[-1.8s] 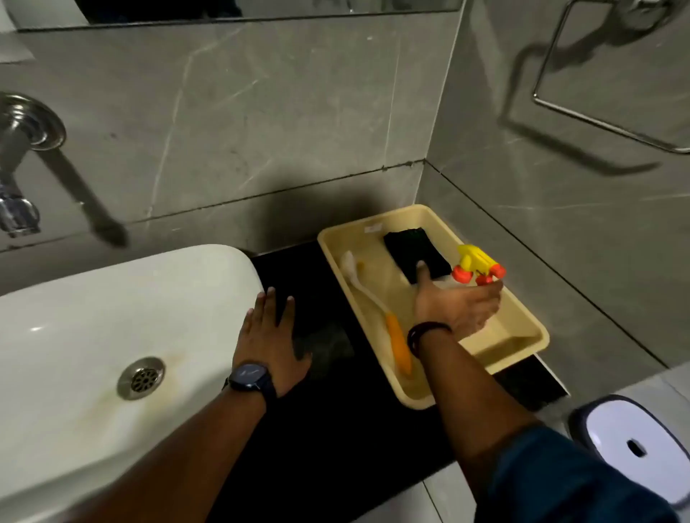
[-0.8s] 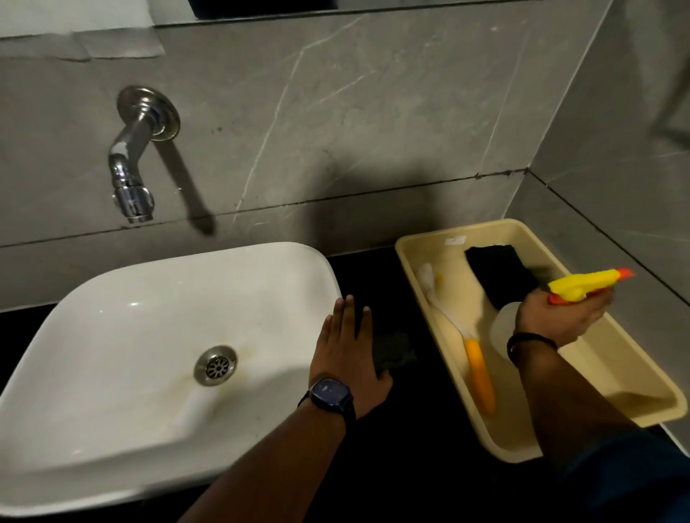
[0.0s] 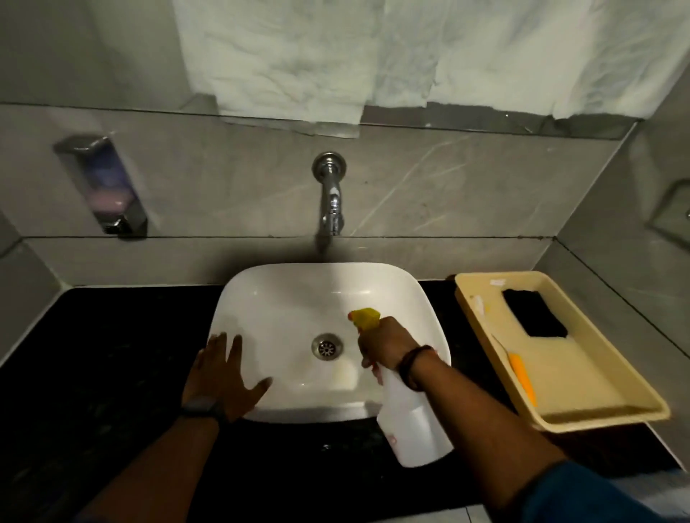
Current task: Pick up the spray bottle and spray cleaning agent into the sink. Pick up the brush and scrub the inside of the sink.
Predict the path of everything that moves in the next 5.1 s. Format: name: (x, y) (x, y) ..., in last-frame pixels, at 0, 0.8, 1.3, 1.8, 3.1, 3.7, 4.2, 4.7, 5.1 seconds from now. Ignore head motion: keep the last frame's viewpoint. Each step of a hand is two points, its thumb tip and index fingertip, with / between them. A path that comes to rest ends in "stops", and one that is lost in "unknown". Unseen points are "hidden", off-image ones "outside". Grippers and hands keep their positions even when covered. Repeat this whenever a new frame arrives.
translucent spray bottle with yellow trigger head: (399, 397) (385, 426) (418, 417) (377, 401) (583, 343) (590, 344) stops
white scrub brush with orange handle: (507, 350) (507, 350) (507, 350) (507, 350) (507, 350) (519, 357) (529, 317) (381, 327) (323, 356)
left hand: (271, 372)/(234, 330) (276, 365)/(243, 324) (276, 365)/(245, 326) (278, 367)/(251, 330) (517, 346)/(492, 311) (509, 340)/(488, 308) (406, 316)/(385, 284) (275, 350)/(241, 312) (263, 348)/(236, 314)
right hand: (371, 348)/(358, 344) (348, 369)/(340, 376) (374, 364)/(367, 372) (336, 344)/(328, 347) (592, 316)/(611, 310) (522, 364)/(529, 360) (529, 327)/(542, 321) (371, 331)/(387, 336) (327, 352)/(334, 346)

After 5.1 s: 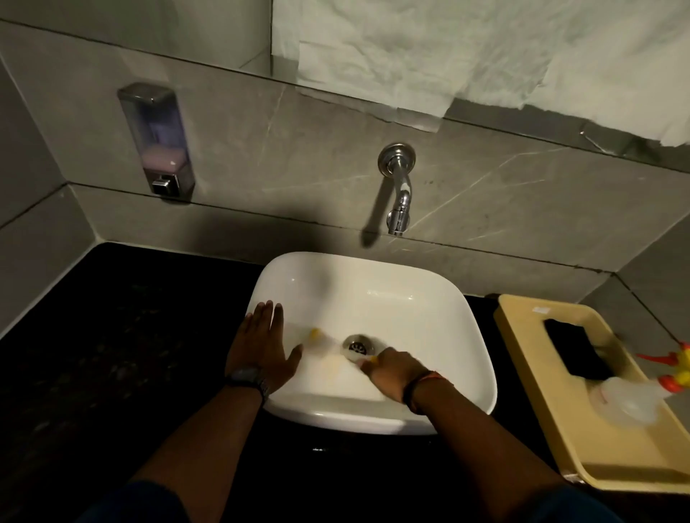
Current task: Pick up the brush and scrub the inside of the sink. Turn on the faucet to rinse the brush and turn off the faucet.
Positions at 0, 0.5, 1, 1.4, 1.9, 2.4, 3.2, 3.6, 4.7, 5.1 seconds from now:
white scrub brush with orange handle: (361, 361) (395, 359) (410, 341) (408, 384) (373, 348) (437, 357) (422, 345) (430, 377) (474, 306) (463, 301)
left hand: (301, 343)/(276, 301) (303, 349)/(280, 303) (303, 350)/(283, 304) (304, 355)/(285, 306) (302, 353)/(285, 307) (303, 355)/(284, 306) (300, 355)/(281, 305) (303, 357)/(282, 306) (385, 212)/(395, 225) (388, 214)/(411, 223)
right hand: (368, 359)/(373, 352) (389, 356)/(407, 360) (396, 343)/(411, 351) (396, 382)/(410, 390) (365, 354)/(370, 348) (423, 366)/(438, 370) (408, 349)/(422, 352) (413, 380)/(432, 395) (484, 301)/(502, 327) (465, 297)/(501, 325)

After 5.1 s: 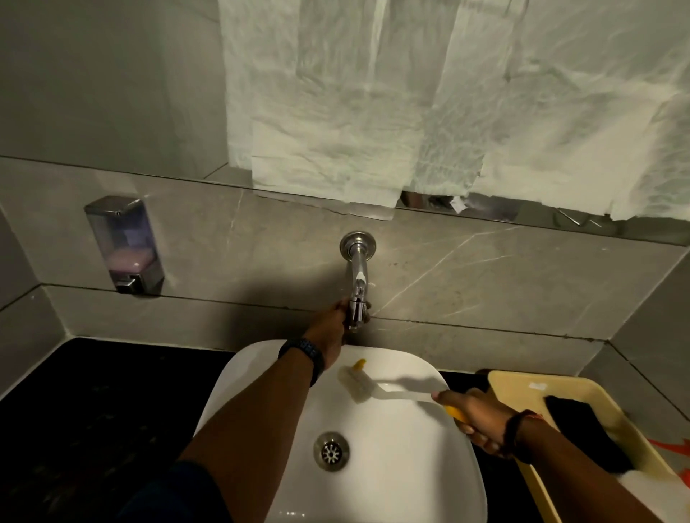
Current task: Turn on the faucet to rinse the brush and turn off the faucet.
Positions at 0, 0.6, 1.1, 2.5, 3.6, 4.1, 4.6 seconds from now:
white scrub brush with orange handle: (429, 398) (426, 373) (430, 385) (415, 379) (461, 377) (456, 374) (586, 445)
chrome faucet knob: (358, 313) (355, 303) (356, 302) (354, 304) hidden hidden (345, 309)
left hand: (349, 302)/(371, 311) (370, 301)/(361, 300) (367, 303)/(359, 299) (372, 304)/(359, 304) (365, 304)/(364, 258) (381, 306)/(369, 264) (520, 416)/(510, 393)
right hand: (431, 392)/(470, 428) (430, 371)/(458, 396) (431, 377)/(464, 417) (414, 381)/(443, 399) (462, 384)/(491, 400) (464, 377)/(490, 401) (589, 454)/(599, 475)

